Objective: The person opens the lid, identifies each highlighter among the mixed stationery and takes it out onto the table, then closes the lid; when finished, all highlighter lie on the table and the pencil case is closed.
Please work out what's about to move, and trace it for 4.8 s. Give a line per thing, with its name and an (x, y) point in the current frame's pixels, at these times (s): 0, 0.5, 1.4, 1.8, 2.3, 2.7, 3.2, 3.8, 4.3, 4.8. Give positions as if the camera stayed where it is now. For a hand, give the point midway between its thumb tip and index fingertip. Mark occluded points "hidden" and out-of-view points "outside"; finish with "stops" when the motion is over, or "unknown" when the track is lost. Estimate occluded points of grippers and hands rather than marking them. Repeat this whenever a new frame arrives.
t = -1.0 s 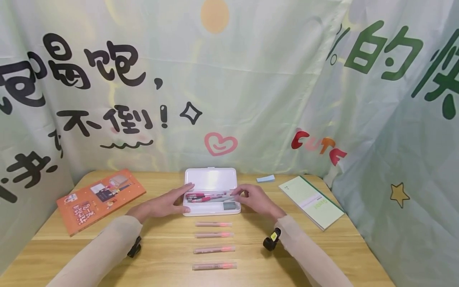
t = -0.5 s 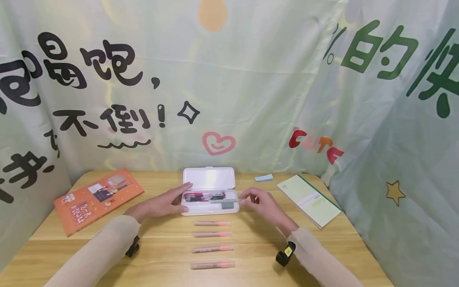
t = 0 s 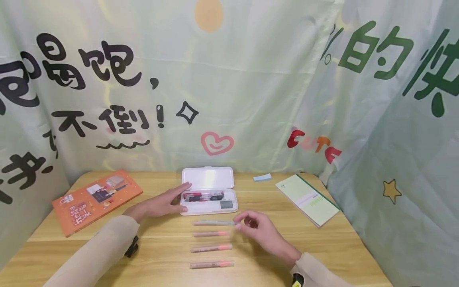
gray-green highlighter: (219, 222) (216, 255) (215, 282) (217, 284) (215, 284) (214, 281) (213, 275) stops
right hand: (239, 225) (239, 255) (237, 284) (237, 286) (236, 286) (236, 280) (245, 221) (241, 184) (237, 178) (237, 177)

